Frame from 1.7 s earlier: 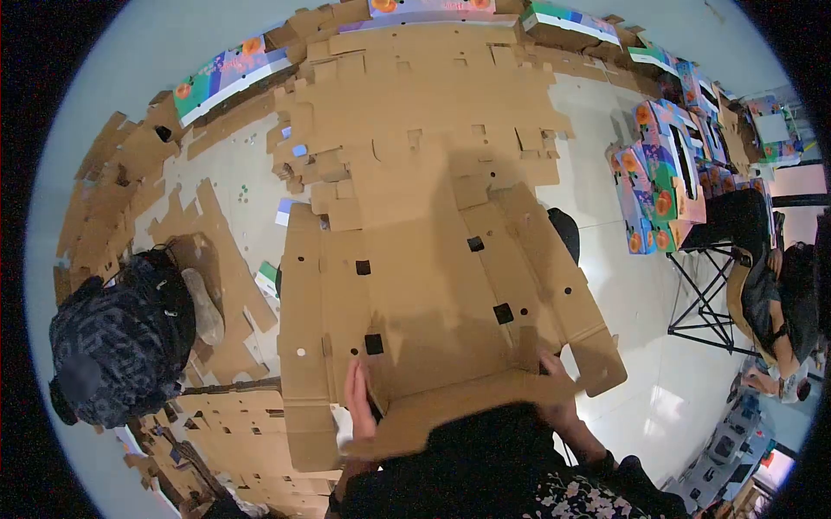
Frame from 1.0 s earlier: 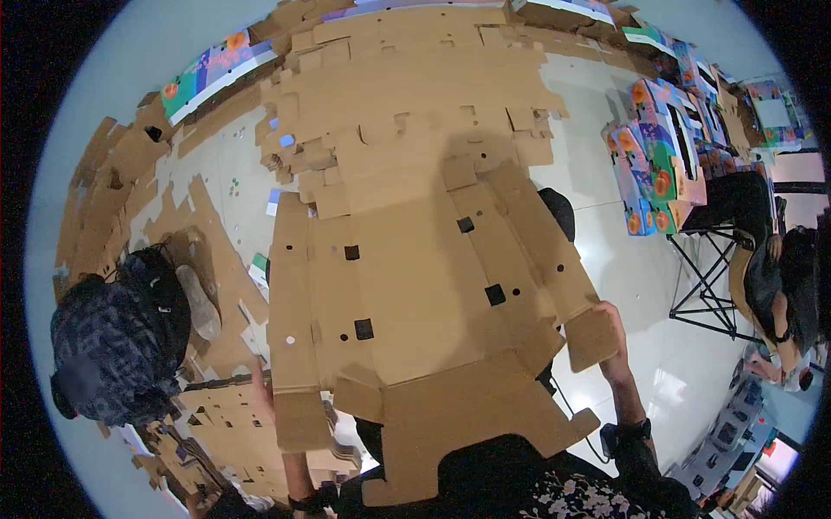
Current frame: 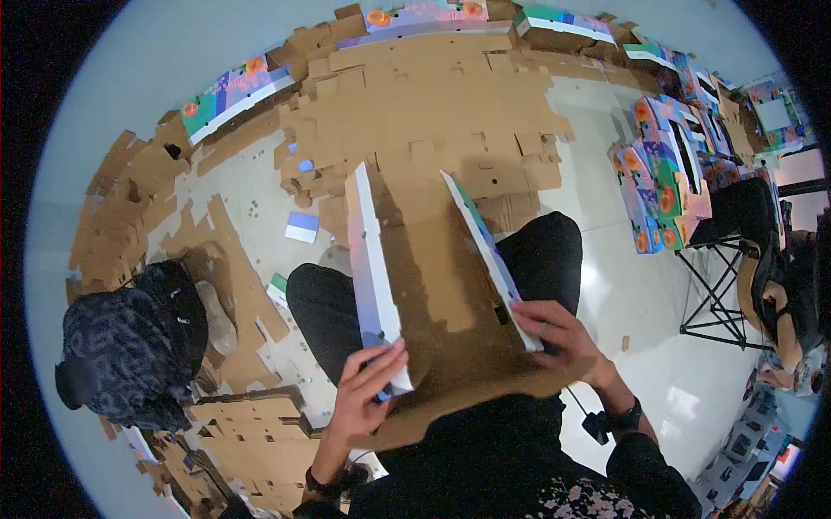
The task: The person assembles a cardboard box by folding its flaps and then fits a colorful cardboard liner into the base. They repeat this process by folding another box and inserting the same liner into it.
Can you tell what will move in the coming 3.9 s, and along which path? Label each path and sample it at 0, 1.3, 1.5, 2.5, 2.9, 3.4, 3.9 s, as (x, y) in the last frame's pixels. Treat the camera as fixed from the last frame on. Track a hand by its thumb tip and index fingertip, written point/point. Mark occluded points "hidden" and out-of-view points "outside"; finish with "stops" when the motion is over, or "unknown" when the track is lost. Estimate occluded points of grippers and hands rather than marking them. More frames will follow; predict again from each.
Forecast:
colorful peach-print cardboard box: (444, 298) (448, 285) (451, 284) (455, 284) (460, 295) (456, 298) (450, 295)
left hand: (388, 397)/(406, 357) (405, 376)/(395, 361) (406, 374)/(394, 358) (404, 376)/(393, 362) (416, 405)/(417, 385) (416, 419)/(423, 405) (413, 398)/(409, 369)
right hand: (531, 356)/(518, 318) (546, 418)/(541, 419) (542, 419)/(537, 419) (559, 412)/(553, 414) (574, 358)/(605, 295) (574, 345)/(595, 291) (534, 350)/(533, 293)

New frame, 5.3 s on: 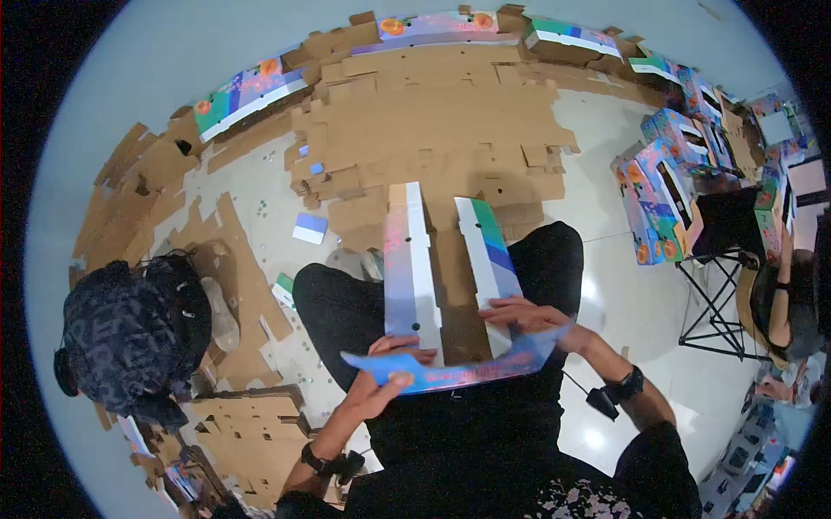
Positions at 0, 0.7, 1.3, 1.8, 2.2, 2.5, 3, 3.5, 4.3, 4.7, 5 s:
colorful peach-print cardboard box: (452, 292) (450, 288) (452, 287) (450, 289) (428, 226) (445, 257) (443, 265) (409, 187) (448, 252) (450, 253) (447, 286)
left hand: (408, 371)/(419, 356) (393, 322)/(385, 303) (385, 311)/(388, 297) (402, 324)/(388, 300) (395, 341)/(331, 288) (337, 293)/(286, 225) (353, 334)/(318, 302) (330, 285)/(321, 277) (472, 330)/(465, 305) (384, 342)/(358, 319) (396, 374)/(384, 352)
right hand: (516, 341)/(488, 320) (524, 304)/(523, 285) (519, 295)/(513, 281) (506, 303)/(504, 287) (525, 335)/(550, 266) (560, 374)/(572, 293) (572, 367)/(579, 283) (621, 275)/(648, 234) (536, 326)/(539, 319) (539, 325)/(541, 309) (542, 357)/(534, 324)

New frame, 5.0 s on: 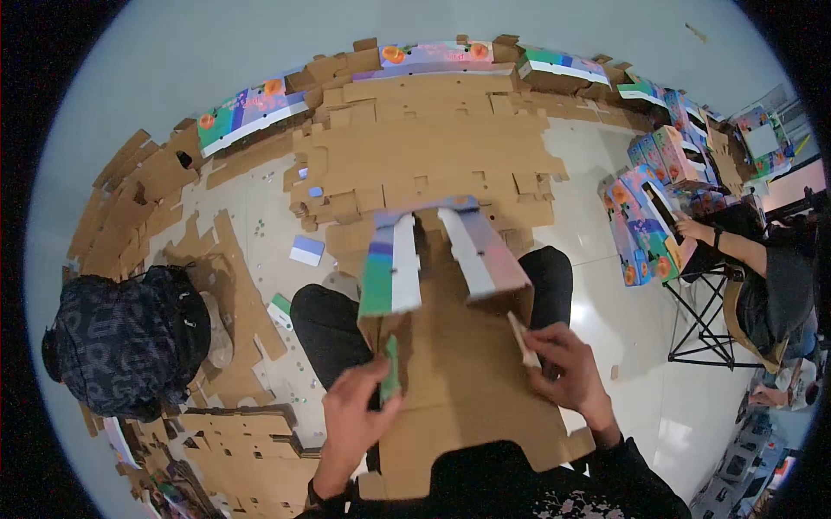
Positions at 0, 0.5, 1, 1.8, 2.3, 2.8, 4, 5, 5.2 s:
colorful peach-print cardboard box: (445, 305) (444, 330) (442, 313) (442, 314) (441, 314) (441, 312) (455, 260) (602, 324) (601, 305)
left hand: (396, 388)/(385, 366) (412, 413)/(397, 399) (403, 383)/(381, 347) (399, 347)/(367, 314) (384, 318)/(383, 305) (376, 316)/(385, 314) (437, 360)/(373, 319) (340, 348)/(338, 342) (350, 346)/(352, 342)
right hand: (535, 370)/(526, 340) (512, 392)/(524, 376) (503, 359)/(507, 336) (496, 336)/(512, 298) (496, 300)/(494, 297) (495, 300)/(491, 296) (514, 367)/(530, 320) (568, 372)/(592, 359) (563, 354)/(593, 338)

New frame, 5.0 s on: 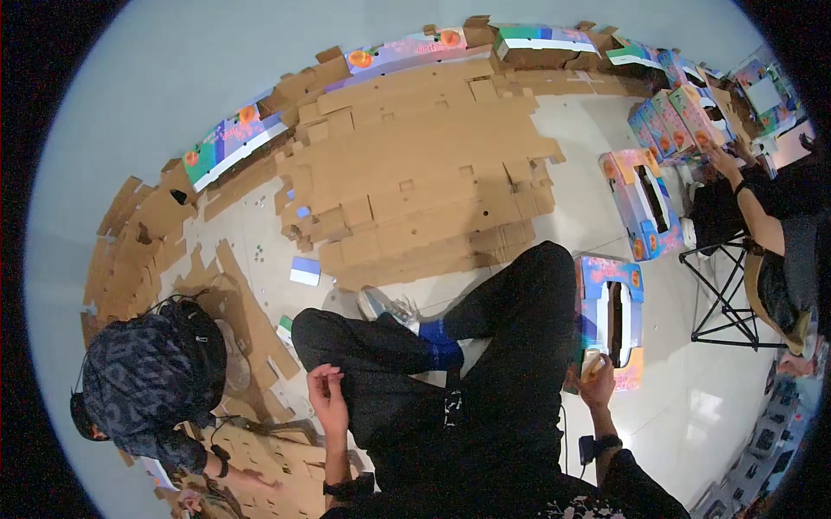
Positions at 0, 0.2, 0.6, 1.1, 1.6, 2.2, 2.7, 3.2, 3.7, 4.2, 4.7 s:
colorful peach-print cardboard box: (609, 322) (609, 301) (641, 251) (641, 190) stops
colorful peach-print cardboard box: (418, 156) (418, 156) (418, 156) (418, 156) (418, 156) (418, 156) (418, 156) (402, 162) (367, 212) (414, 281) (423, 332)
left hand: (335, 373)/(333, 367) (344, 371)/(345, 366) (344, 375)/(345, 370) (345, 375)/(346, 370) (341, 374)/(342, 369) (338, 371)/(339, 366) (339, 370)/(339, 366) (339, 370)/(340, 366) (373, 383)/(368, 371) (432, 395)/(383, 369) (381, 397)/(378, 372)
right hand: (580, 369)/(605, 354) (574, 351)/(605, 332) (615, 310)/(638, 291) (599, 270)/(607, 255) (502, 218)/(525, 200) (522, 205)/(546, 204) (534, 198)/(558, 200) (531, 198)/(544, 201) (522, 365)/(501, 351) (303, 449)/(315, 459) (478, 409)/(476, 396)

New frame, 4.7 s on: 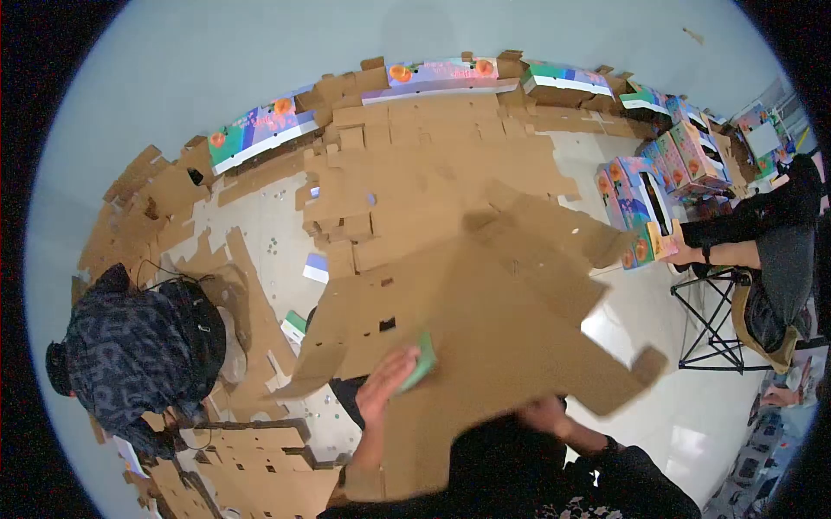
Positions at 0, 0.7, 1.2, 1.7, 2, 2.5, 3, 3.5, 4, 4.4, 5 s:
colorful peach-print cardboard box: (461, 324) (478, 355) (474, 355) (464, 341) (462, 341) (467, 339) (468, 335) (464, 332) (468, 332) (460, 331) (460, 326)
left hand: (415, 385)/(413, 360) (404, 464)/(390, 442) (380, 435)/(354, 412) (386, 418)/(343, 393) (369, 414)/(329, 393) (415, 412)/(386, 364) (418, 410)/(398, 360) (405, 413)/(424, 379) (413, 426)/(440, 400) (424, 397)/(407, 362) (400, 353)/(405, 340)
right hand: (502, 402)/(499, 390) (563, 407)/(601, 365) (550, 411)/(557, 386) (535, 413)/(538, 397) (536, 415)/(538, 395) (564, 412)/(567, 406) (573, 371)/(589, 325) (539, 395)/(527, 348) (543, 410)/(512, 376) (524, 370)/(524, 342) (525, 339)/(521, 329)

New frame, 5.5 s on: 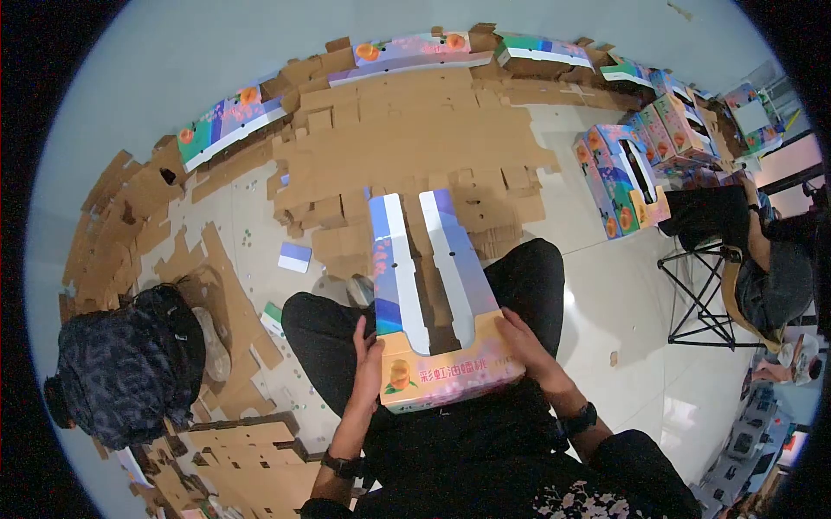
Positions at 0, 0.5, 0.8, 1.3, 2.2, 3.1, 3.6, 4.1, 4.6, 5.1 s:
colorful peach-print cardboard box: (439, 308) (424, 264) (412, 285) (404, 317) (430, 292) (441, 334) (437, 315) stops
left hand: (378, 339)/(377, 322) (375, 371)/(348, 333) (331, 312)/(249, 253) (316, 300)/(318, 286) (353, 305)/(368, 287) (412, 425)/(393, 395) (400, 380)/(380, 337) (367, 392)/(347, 342) (369, 320)/(372, 311) (371, 321)/(377, 312)
right hand: (497, 318)/(494, 308) (512, 342)/(525, 292) (534, 368)/(556, 291) (556, 287)/(577, 228) (502, 293)/(472, 272) (512, 398)/(513, 363) (492, 354)/(500, 323) (529, 357)/(523, 305) (485, 294)/(487, 281) (486, 295)/(482, 289)

